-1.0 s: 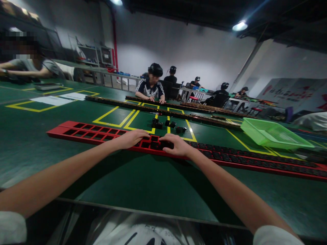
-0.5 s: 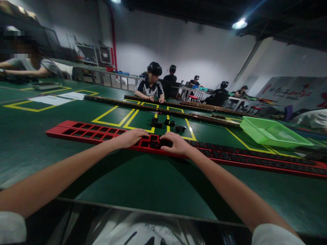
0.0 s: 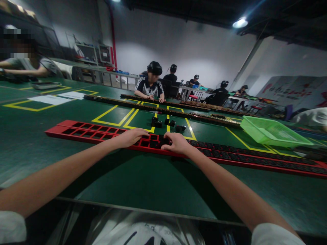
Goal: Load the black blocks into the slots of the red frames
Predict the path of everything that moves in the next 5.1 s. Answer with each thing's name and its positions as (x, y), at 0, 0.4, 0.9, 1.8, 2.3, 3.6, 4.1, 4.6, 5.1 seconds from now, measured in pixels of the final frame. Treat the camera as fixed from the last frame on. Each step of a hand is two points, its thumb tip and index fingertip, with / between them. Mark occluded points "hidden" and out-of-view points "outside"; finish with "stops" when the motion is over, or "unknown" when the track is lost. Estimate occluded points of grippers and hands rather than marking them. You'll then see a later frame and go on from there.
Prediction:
right hand: (161, 148)/(164, 140) (160, 148)/(165, 141) (160, 149)/(164, 140) (162, 147)/(163, 142) (163, 146)/(157, 139) (165, 146)/(159, 141) (164, 145)/(157, 141) (163, 146)/(159, 141) (163, 147)/(161, 144)

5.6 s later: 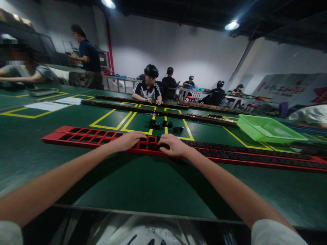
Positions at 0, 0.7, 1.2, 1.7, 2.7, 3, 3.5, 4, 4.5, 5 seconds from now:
bunch of black blocks: (154, 125) (154, 125) (156, 128) (153, 129) (139, 135) stops
bunch of black blocks: (173, 127) (173, 127) (169, 128) (160, 132) (161, 135) stops
left hand: (141, 139)/(147, 138) (150, 129)/(153, 126) (158, 126)/(155, 127) unknown
right hand: (160, 149)/(159, 148) (165, 133)/(165, 133) (163, 121)/(162, 123) (156, 124)/(156, 129) (174, 143)/(172, 141) (173, 144)/(172, 143) stops

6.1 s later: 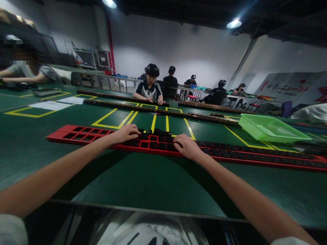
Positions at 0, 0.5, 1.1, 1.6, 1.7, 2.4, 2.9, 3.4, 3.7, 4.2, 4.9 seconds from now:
black block: hidden hidden hidden (141, 133) (141, 133) (143, 134) (142, 132) (143, 133) (144, 133) (143, 132) (147, 136)
left hand: (138, 136)/(140, 135) (131, 131)/(135, 127) (131, 128)/(134, 128) (141, 135)/(144, 130) (141, 135)/(144, 130) (145, 138)/(148, 132) (144, 136)/(146, 129) (146, 137)/(147, 130) (146, 137)/(148, 130) (146, 137)/(147, 129) (146, 139)/(152, 131)

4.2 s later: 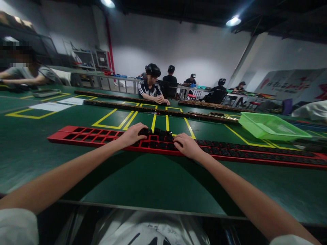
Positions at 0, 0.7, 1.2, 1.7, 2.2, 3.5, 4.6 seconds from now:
black block: (144, 132) (148, 136) (142, 134) (149, 144) (150, 144) (150, 144) (153, 145)
left hand: (146, 136)/(148, 129) (147, 139)/(152, 131) (145, 136)/(146, 130) (146, 146)/(152, 143) (145, 146)/(151, 144) (146, 147)/(152, 143) (144, 138)/(148, 136)

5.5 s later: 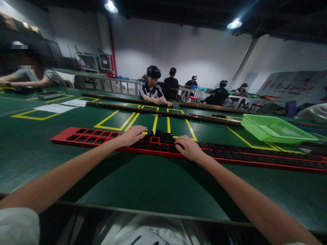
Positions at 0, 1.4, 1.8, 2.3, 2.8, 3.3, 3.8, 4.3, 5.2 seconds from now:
left hand: (144, 135)/(148, 131) (143, 134)/(147, 131) (142, 134)/(146, 134) (143, 134)/(144, 135) (143, 135)/(145, 135) (144, 134)/(144, 136) (144, 135)/(145, 136) (141, 137)/(148, 133) (149, 139)/(147, 138)

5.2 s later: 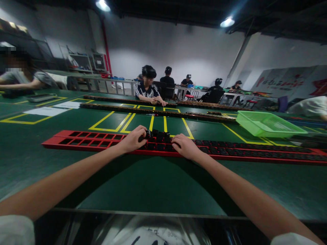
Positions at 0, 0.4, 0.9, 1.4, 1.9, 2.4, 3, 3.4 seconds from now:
black block: (144, 136) (145, 136) (149, 137) (151, 138) stops
left hand: (145, 139)/(143, 138) (147, 139)/(147, 139) (149, 144)/(152, 141) (149, 146)/(155, 142) (150, 142)/(153, 132) (149, 141)/(151, 130) (149, 141)/(154, 138) (150, 141)/(155, 134)

